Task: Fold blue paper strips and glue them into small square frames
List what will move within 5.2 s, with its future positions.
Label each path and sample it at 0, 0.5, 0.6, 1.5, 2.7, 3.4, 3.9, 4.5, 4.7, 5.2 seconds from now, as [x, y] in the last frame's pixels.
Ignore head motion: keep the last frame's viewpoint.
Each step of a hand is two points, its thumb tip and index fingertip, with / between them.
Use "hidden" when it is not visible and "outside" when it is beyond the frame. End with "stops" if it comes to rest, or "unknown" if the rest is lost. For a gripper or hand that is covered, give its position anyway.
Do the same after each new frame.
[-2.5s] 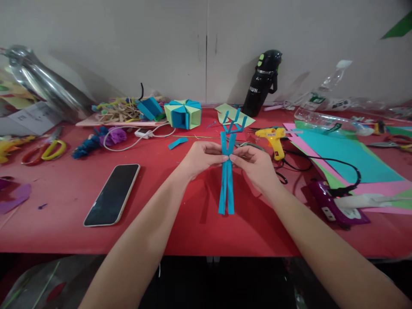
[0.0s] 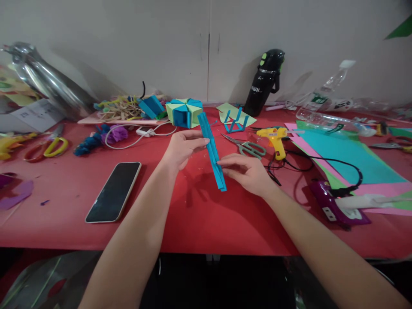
long blue paper strip: [214, 153] [216, 155] [216, 155] [216, 152] [225, 145] [231, 141] [227, 141] [224, 137] stops
long blue paper strip: [210, 153] [212, 156] [212, 156] [213, 155] [202, 159] [206, 175] stops
left hand: [212, 140]/[206, 136] [216, 143]/[210, 140] [217, 143]/[210, 140] [217, 143]/[212, 138] [201, 145]/[199, 137] [231, 154]/[232, 145] [234, 151]/[227, 152] [231, 144]/[224, 145] [232, 144]/[225, 145] [225, 138]/[221, 133]
right hand: [224, 171]/[216, 165] [223, 173]/[219, 169] [223, 174]/[219, 169] [223, 171]/[219, 170] [225, 163]/[225, 160] [228, 157]/[236, 156] [227, 158]/[230, 160] [228, 156]/[230, 167] [229, 155]/[231, 168] [231, 155]/[233, 167]

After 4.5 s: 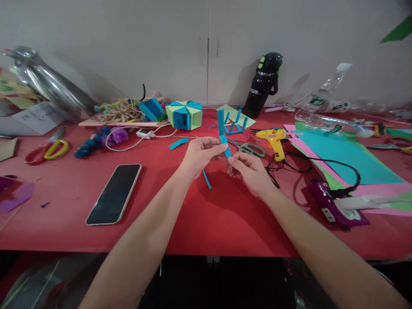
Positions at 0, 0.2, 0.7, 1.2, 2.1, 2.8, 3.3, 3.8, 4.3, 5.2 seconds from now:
long blue paper strip: [223, 139] [223, 138] [223, 138] [216, 143] [227, 145] [227, 146] [221, 154] stops
left hand: [230, 146]/[223, 147] [232, 146]/[224, 147] [225, 140]/[221, 135] [217, 142]/[215, 145] [217, 150]/[220, 149] [233, 158]/[223, 145] [225, 166]/[223, 145] [224, 169]/[221, 146] [223, 174]/[220, 147] [223, 177]/[221, 148]
right hand: [227, 158]/[230, 169] [229, 157]/[231, 170] [231, 157]/[233, 169] [230, 154]/[227, 152] [230, 154]/[238, 155] [231, 155]/[234, 160] [231, 156]/[232, 142] [232, 157]/[229, 149] [228, 161]/[229, 152] [227, 163]/[226, 151]

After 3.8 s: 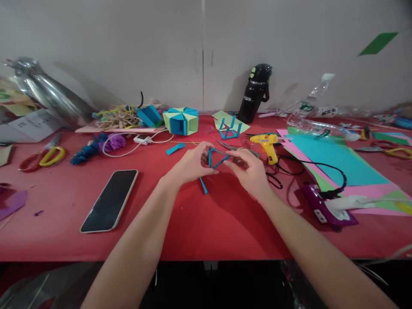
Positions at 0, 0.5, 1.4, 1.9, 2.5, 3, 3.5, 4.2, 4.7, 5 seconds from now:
long blue paper strip: [216, 159] [216, 160] [217, 161] [216, 161] [216, 162] [217, 162] [218, 161] [220, 161] [223, 169] [225, 171]
left hand: [219, 173]/[216, 151] [219, 179]/[216, 152] [218, 181]/[216, 153] [218, 179]/[216, 153] [217, 178]/[217, 153] [218, 179]/[218, 153] [219, 176]/[220, 153] [227, 173]/[219, 155] [218, 161]/[222, 161] [217, 162]/[222, 164]
right hand: [226, 161]/[224, 154] [223, 165]/[224, 157] [222, 167]/[221, 156] [223, 166]/[221, 157] [224, 166]/[221, 158] [225, 164]/[221, 159] [226, 162]/[222, 164] [227, 160]/[226, 156] [224, 164]/[224, 154] [224, 165]/[222, 153]

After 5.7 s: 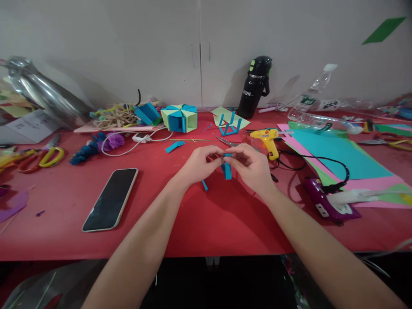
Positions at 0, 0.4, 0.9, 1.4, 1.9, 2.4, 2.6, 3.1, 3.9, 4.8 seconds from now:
long blue paper strip: [227, 167] [229, 167] [222, 156] [220, 157] [223, 172] [223, 179] stops
long blue paper strip: [204, 184] [204, 184] [204, 184] [204, 184] [199, 168] [206, 155] [218, 169] [210, 164] [225, 157] [229, 164]
left hand: [223, 159]/[226, 161] [225, 159]/[227, 160] [223, 147]/[223, 150] [204, 147]/[204, 151] [206, 160]/[202, 155] [206, 154]/[209, 145] [217, 160]/[220, 154] [207, 147]/[210, 144] [222, 154]/[220, 156] [220, 160]/[227, 160]
right hand: [226, 159]/[225, 153] [227, 156]/[226, 154] [233, 151]/[234, 148] [231, 154]/[230, 152] [228, 158]/[226, 160] [227, 158]/[228, 140] [230, 156]/[229, 142] [214, 181]/[216, 148] [227, 160]/[229, 146] [229, 156]/[232, 149]

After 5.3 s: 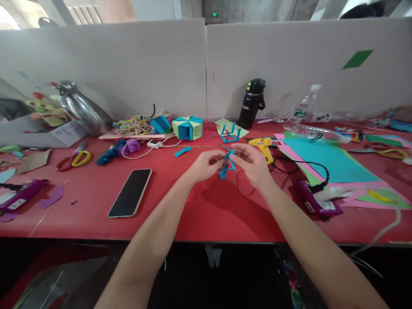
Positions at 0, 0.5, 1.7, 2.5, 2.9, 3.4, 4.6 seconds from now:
long blue paper strip: [229, 160] [228, 161] [221, 145] [219, 148] [219, 149] [219, 149] [218, 156]
left hand: [227, 161]/[230, 161] [226, 158]/[228, 161] [227, 153]/[220, 141] [224, 156]/[218, 142] [223, 159]/[219, 142] [223, 158]/[220, 141] [226, 161]/[220, 153]
right hand: [230, 156]/[232, 148] [229, 157]/[229, 150] [232, 155]/[234, 151] [228, 161]/[225, 156] stops

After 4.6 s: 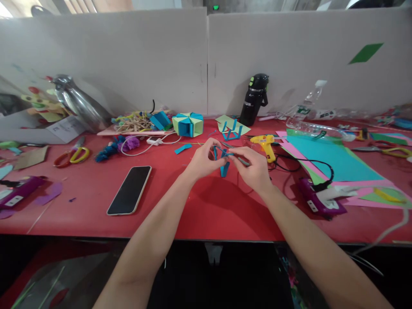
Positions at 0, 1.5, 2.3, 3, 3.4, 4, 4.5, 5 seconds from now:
long blue paper strip: [220, 153] [218, 157] [219, 158] [216, 159] [215, 158] [217, 159] [201, 147] [208, 158]
left hand: [228, 159]/[221, 150] [222, 159]/[226, 155] [224, 159]/[226, 159] [221, 161]/[224, 162] [219, 160]/[224, 162] [223, 161]/[224, 163] [205, 144]/[205, 144] [213, 156]/[212, 156]
right hand: [233, 157]/[227, 152] [229, 158]/[227, 154] [228, 159]/[228, 160] [226, 160]/[226, 163] [225, 160]/[224, 160] [230, 159]/[226, 162] [228, 157]/[227, 147] [218, 174]/[223, 145]

